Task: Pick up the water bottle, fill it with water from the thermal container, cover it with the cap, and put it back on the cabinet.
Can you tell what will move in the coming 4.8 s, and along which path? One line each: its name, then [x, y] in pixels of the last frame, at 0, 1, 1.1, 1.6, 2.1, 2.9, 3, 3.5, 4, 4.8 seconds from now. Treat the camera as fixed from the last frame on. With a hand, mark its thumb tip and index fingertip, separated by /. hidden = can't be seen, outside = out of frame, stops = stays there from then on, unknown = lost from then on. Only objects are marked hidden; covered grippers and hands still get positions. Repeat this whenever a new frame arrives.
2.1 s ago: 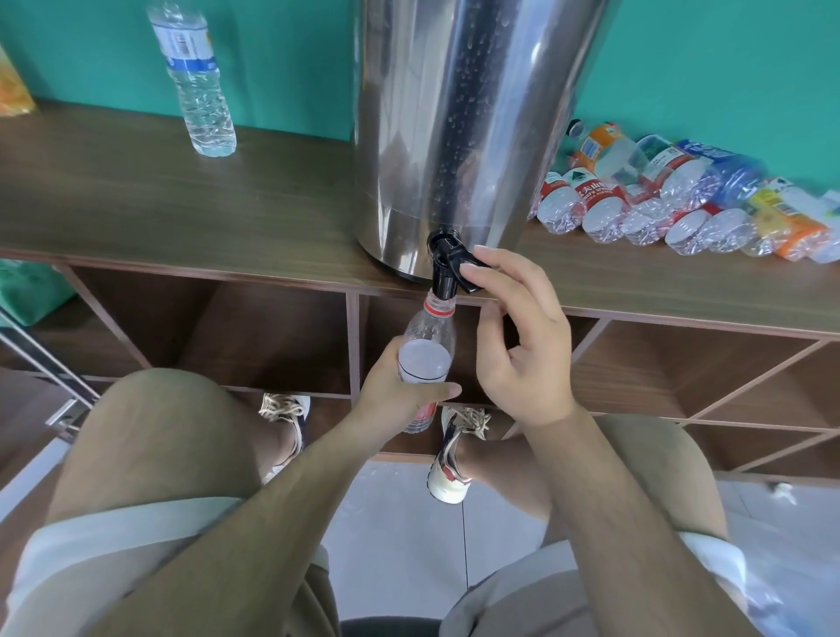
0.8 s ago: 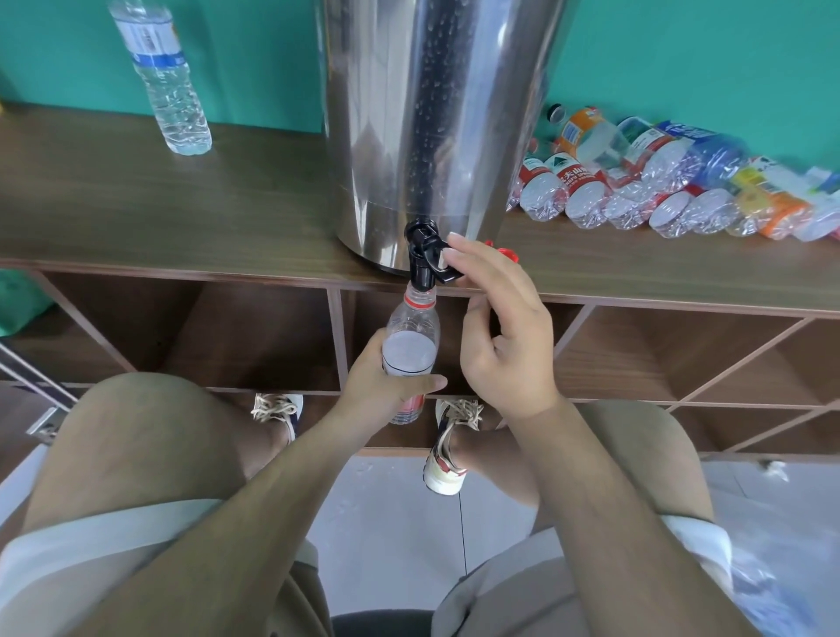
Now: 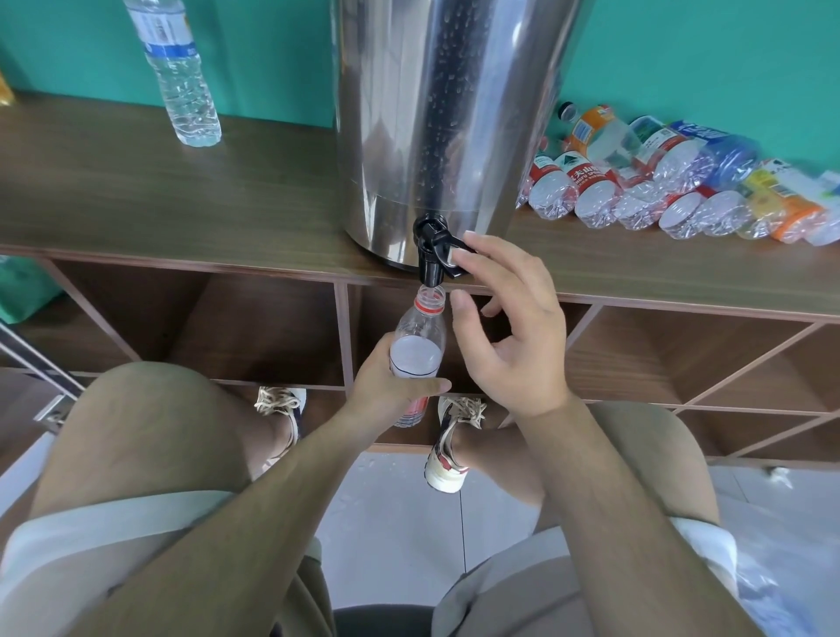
right hand: [465, 289]/[461, 258] [458, 303]/[461, 256] [462, 303]/[461, 256] [479, 310]/[462, 258] [491, 295]/[465, 257] stops

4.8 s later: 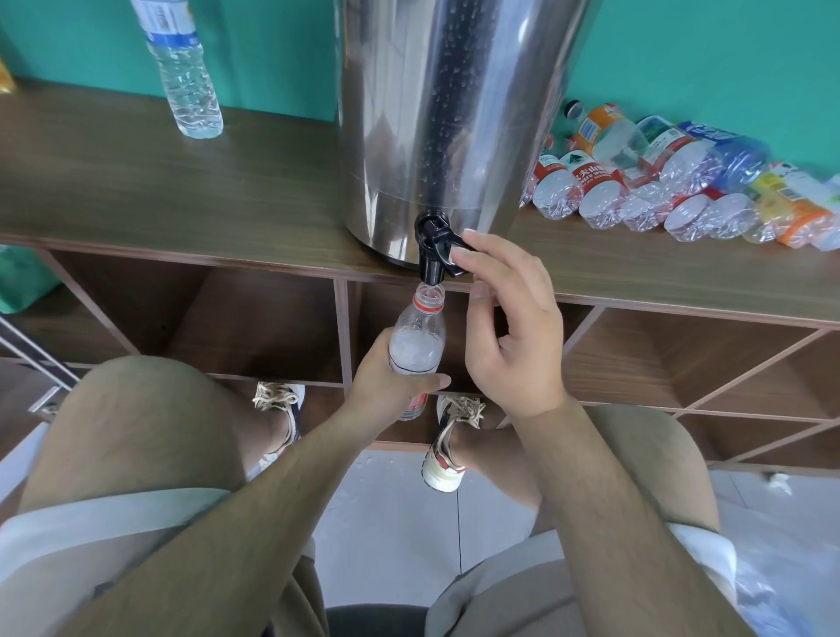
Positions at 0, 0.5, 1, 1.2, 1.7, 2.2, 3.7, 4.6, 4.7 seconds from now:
clear water bottle with red label: [417, 349] [418, 349] [417, 349] [418, 349] [418, 349] [417, 349] [420, 346] [438, 367] [444, 375]
red bottle cap: hidden hidden hidden hidden hidden hidden [498, 247] [494, 307] [482, 317]
black dispenser tap lever: [451, 251] [451, 251] [451, 251] [452, 251] [451, 252] [448, 251] [439, 202] stops
left hand: [450, 380]/[418, 332] [455, 377]/[420, 328] [453, 379]/[419, 329] [455, 379]/[420, 330] [452, 382]/[419, 332] [448, 383]/[416, 333] [451, 377]/[418, 330] [462, 406]/[440, 359] [469, 413]/[449, 366]
right hand: [492, 291]/[466, 255] [480, 294]/[463, 257] [495, 303]/[466, 257] [494, 303]/[465, 257] [484, 290]/[462, 256] [476, 263]/[455, 248] [492, 269]/[499, 249] [481, 317]/[498, 301] [469, 325]/[488, 316]

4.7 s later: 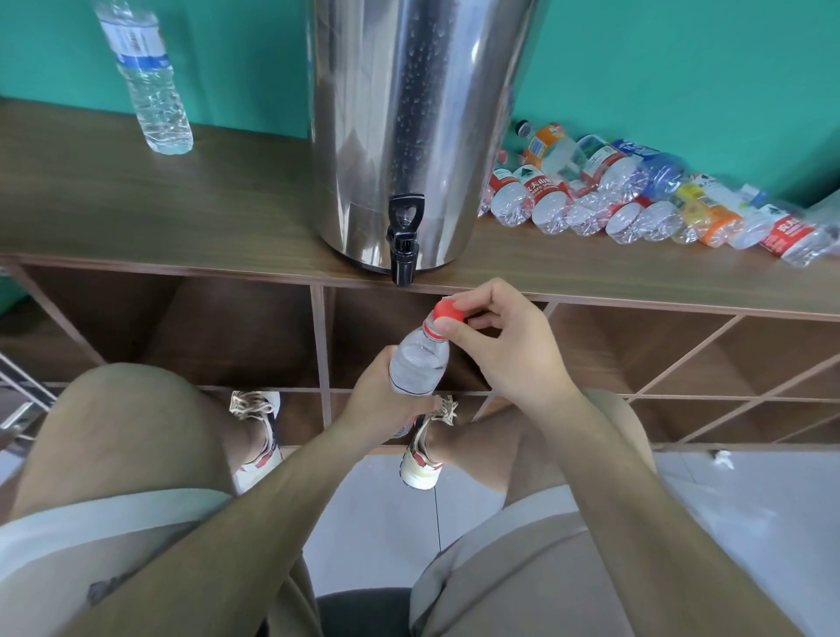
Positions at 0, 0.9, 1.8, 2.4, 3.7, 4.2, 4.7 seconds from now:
clear water bottle with red label: [417, 369] [440, 389] [208, 183] [200, 118] [215, 80] stops
red bottle cap: [448, 311] [490, 334] outside [184, 12] outside stops
left hand: [442, 404]/[422, 362] [447, 428]/[455, 379] [269, 220]/[229, 172] [230, 179]/[198, 105] [263, 103]/[267, 50] [574, 185]/[591, 127] [552, 192]/[570, 154]
right hand: [438, 321]/[453, 312] [456, 339]/[501, 341] outside/[265, 44] [176, 133]/[210, 81] [269, 67]/[265, 45] [595, 189]/[605, 169] [575, 187]/[606, 172]

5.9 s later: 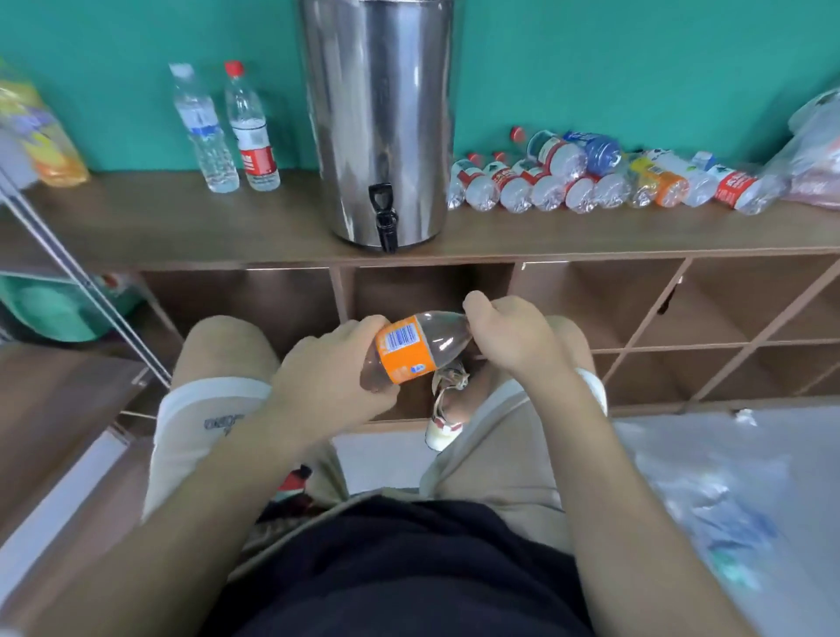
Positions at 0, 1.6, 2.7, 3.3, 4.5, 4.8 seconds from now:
clear bottle with orange label: [413, 347] [366, 360] [391, 327] [395, 322] stops
black dispenser tap lever: [381, 197] [381, 197] [381, 197] [381, 203] [394, 224] [394, 229]
left hand: [395, 383]/[388, 334] [374, 348]/[378, 350] [413, 332]/[392, 299] [414, 325]/[391, 295] stops
right hand: [475, 296]/[491, 338] [423, 228]/[404, 212] [423, 192]/[415, 176] [377, 209]/[373, 198] [398, 234]/[396, 228] [424, 228]/[399, 225]

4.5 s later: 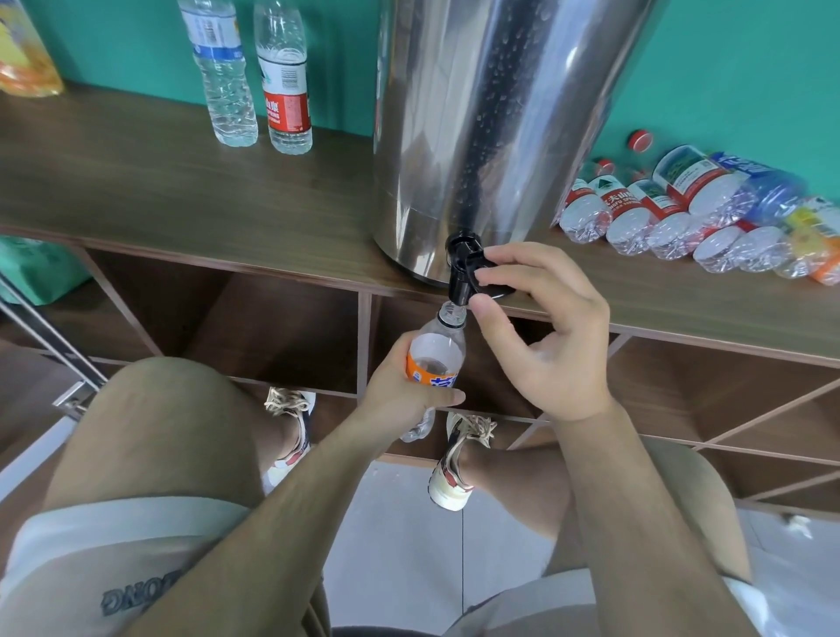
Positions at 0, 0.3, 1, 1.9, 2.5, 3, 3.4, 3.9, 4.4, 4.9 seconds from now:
right hand: [488, 290]/[485, 277] [531, 287]/[491, 273] [467, 292]/[476, 270] [497, 287]/[494, 275] [502, 286]/[496, 275] [526, 304]/[495, 276] [524, 302]/[495, 275] [486, 294]/[493, 278] [523, 294]/[493, 278] [525, 307]/[493, 280]

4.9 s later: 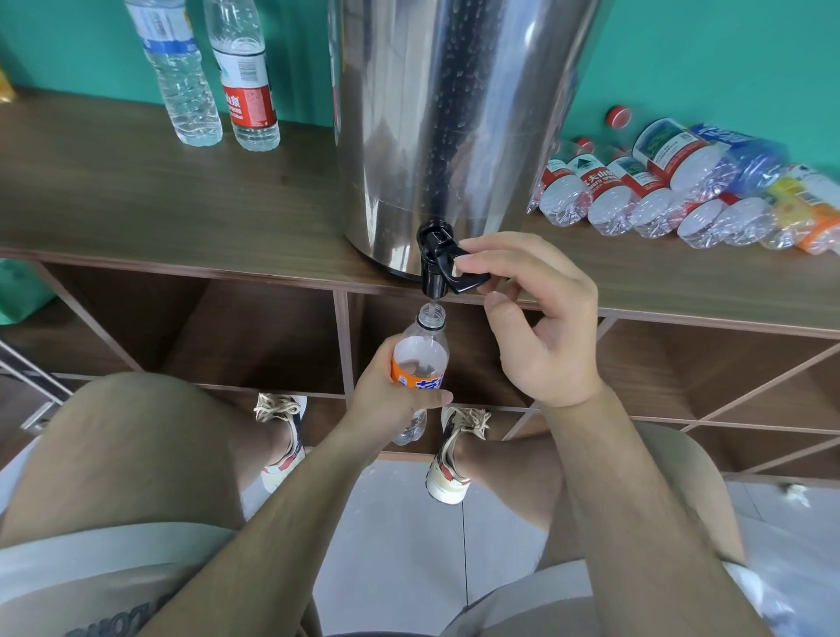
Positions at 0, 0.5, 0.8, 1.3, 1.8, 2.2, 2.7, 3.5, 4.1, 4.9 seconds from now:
right hand: [502, 296]/[466, 271] [498, 298]/[464, 269] [498, 296]/[464, 269] [496, 297]/[463, 269] [498, 295]/[464, 270] [497, 297]/[464, 270] [497, 297]/[464, 266] [495, 295]/[463, 268] [479, 279]/[458, 261] [478, 281]/[448, 258]

